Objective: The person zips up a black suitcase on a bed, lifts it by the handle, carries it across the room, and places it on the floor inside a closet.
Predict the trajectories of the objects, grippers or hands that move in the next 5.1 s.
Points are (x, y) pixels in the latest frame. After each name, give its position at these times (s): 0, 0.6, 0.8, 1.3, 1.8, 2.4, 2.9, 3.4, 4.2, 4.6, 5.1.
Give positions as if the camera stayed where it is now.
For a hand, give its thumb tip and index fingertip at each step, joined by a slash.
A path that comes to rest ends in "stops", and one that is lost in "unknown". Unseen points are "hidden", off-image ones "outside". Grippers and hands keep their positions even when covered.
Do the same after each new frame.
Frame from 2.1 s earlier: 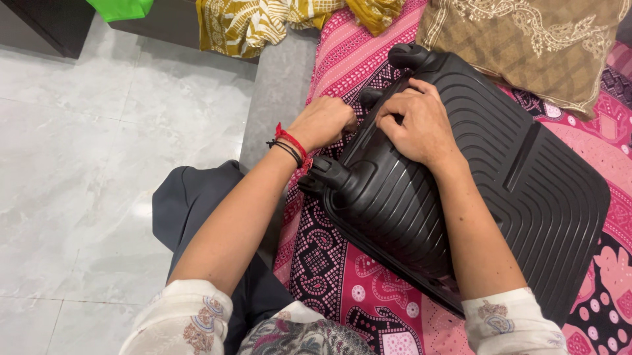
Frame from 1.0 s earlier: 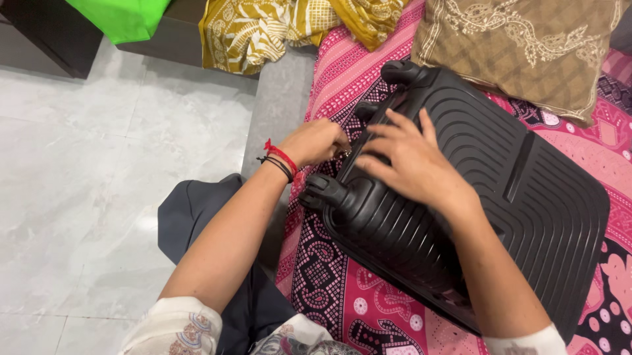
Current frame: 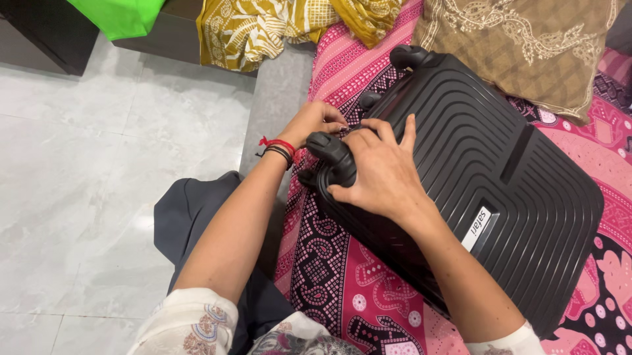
left hand: (342, 129)/(344, 127) (339, 137)/(345, 125) (339, 132)/(343, 126) (334, 132)/(341, 127) (329, 138)/(335, 134) (332, 140)/(346, 126) (338, 137)/(341, 130) (339, 135)/(338, 130) (335, 143)/(345, 134) (334, 145)/(338, 135) (330, 147)/(345, 128)
right hand: (335, 192)/(349, 147) (352, 116)/(359, 117) (351, 124)/(357, 122) stops

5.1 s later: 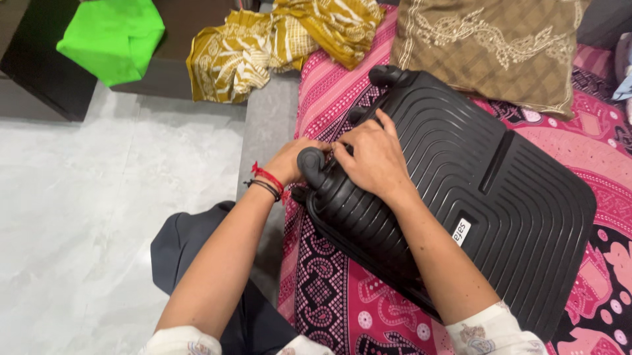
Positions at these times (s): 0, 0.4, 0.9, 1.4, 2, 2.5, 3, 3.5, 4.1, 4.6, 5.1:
left hand: (320, 168)/(333, 148) (315, 167)/(319, 163) (311, 170)/(314, 164) (308, 176)/(311, 165) (310, 175)/(317, 161) (312, 157)/(312, 152) (311, 158)/(315, 152) (309, 158)/(313, 150) (304, 160)/(305, 158) (303, 161)/(309, 160) (300, 169)/(308, 166)
right hand: (336, 148)/(340, 145) (317, 206)/(333, 163) (318, 207)/(303, 168) (317, 206)/(302, 169) (320, 202)/(305, 164) (320, 166)/(306, 130) (350, 115)/(353, 116) (345, 126)/(352, 130) stops

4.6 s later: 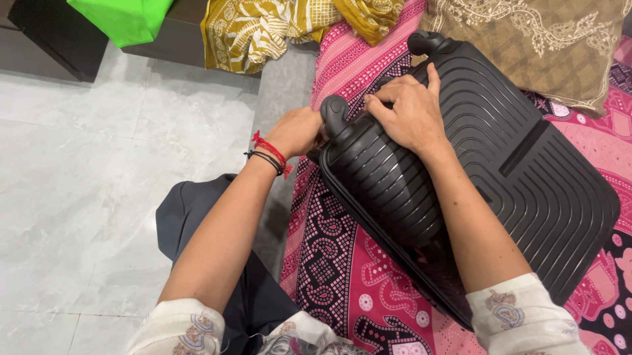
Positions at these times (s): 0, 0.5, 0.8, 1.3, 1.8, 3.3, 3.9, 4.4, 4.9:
black hard-shell suitcase: (465, 179) (465, 179) (467, 178) (480, 185) (475, 192) (472, 178) stops
left hand: (316, 139)/(322, 138) (312, 147)/(320, 144) (311, 153)/(314, 147) (351, 187)/(338, 152) (383, 195)/(326, 136) (334, 137)/(348, 126) (328, 132)/(340, 121) (316, 142)/(331, 132) (315, 149)/(324, 142)
right hand: (367, 100)/(371, 108) (366, 102)/(370, 111) (376, 94)/(380, 94) (408, 168)/(418, 131) (458, 227)/(477, 195) (348, 150)/(369, 108) (344, 149)/(365, 109) stops

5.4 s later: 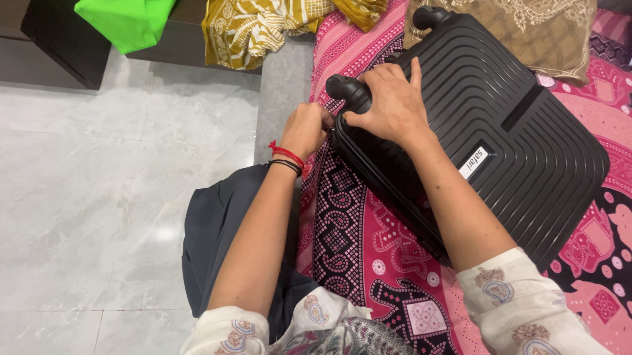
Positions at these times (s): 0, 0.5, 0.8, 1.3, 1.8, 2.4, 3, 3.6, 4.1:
left hand: (323, 127)/(330, 122) (325, 136)/(326, 130) (320, 133)/(323, 130) (320, 135)/(326, 130) (324, 137)/(328, 134) (319, 113)/(325, 102) (322, 125)/(331, 120) (327, 125)/(332, 125) (329, 113)/(331, 114)
right hand: (348, 119)/(364, 83) (367, 151)/(361, 91) (368, 154)/(362, 95) (362, 146)/(362, 85) (362, 144)/(363, 81) (351, 112)/(359, 54) (350, 115)/(358, 56) (353, 109)/(362, 51) (353, 98)/(364, 41)

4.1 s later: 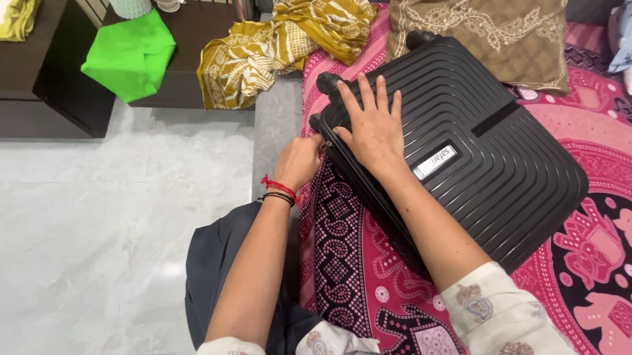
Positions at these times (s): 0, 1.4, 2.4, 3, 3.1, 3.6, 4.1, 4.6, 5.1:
black hard-shell suitcase: (449, 151) (458, 155) (449, 138) (443, 131) (444, 132) (447, 131) (441, 122) (435, 123) (443, 126)
left hand: (316, 147)/(319, 148) (410, 234)/(441, 181) (403, 222)/(435, 167) (395, 229)/(437, 158) (400, 237)/(447, 169) (425, 242)/(480, 193) (419, 242)/(463, 193) (412, 243)/(453, 193) (435, 232)/(497, 200)
right hand: (337, 132)/(341, 81) (434, 197)/(449, 166) (410, 233)/(465, 175) (418, 199)/(445, 176) (429, 204)/(450, 180) (452, 220)/(505, 217) (479, 216)/(498, 211) (473, 224)/(494, 218) (473, 225)/(485, 221)

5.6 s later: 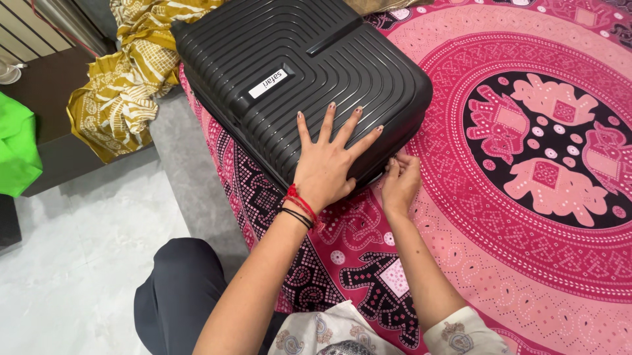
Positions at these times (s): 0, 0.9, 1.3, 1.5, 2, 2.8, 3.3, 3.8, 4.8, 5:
black hard-shell suitcase: (303, 82) (304, 83) (304, 86) (303, 87) (303, 89) (304, 87) (307, 83) (306, 89) (306, 96) (307, 97)
left hand: (347, 180)/(380, 130) (351, 180)/(378, 131) (313, 212)/(330, 153) (312, 215)/(327, 154) (317, 214)/(324, 157) (257, 167)/(255, 149) (271, 168)/(254, 155) (288, 174)/(263, 166) (285, 181)/(266, 170) (285, 183)/(269, 172)
right hand: (394, 158)/(397, 157) (381, 174)/(388, 166) (382, 172)/(388, 165) (380, 171)/(376, 178) (378, 178)/(380, 180) (380, 169)/(375, 181) (380, 163)/(376, 175) (380, 175)/(380, 178) (364, 192)/(361, 193) (364, 194)/(360, 196)

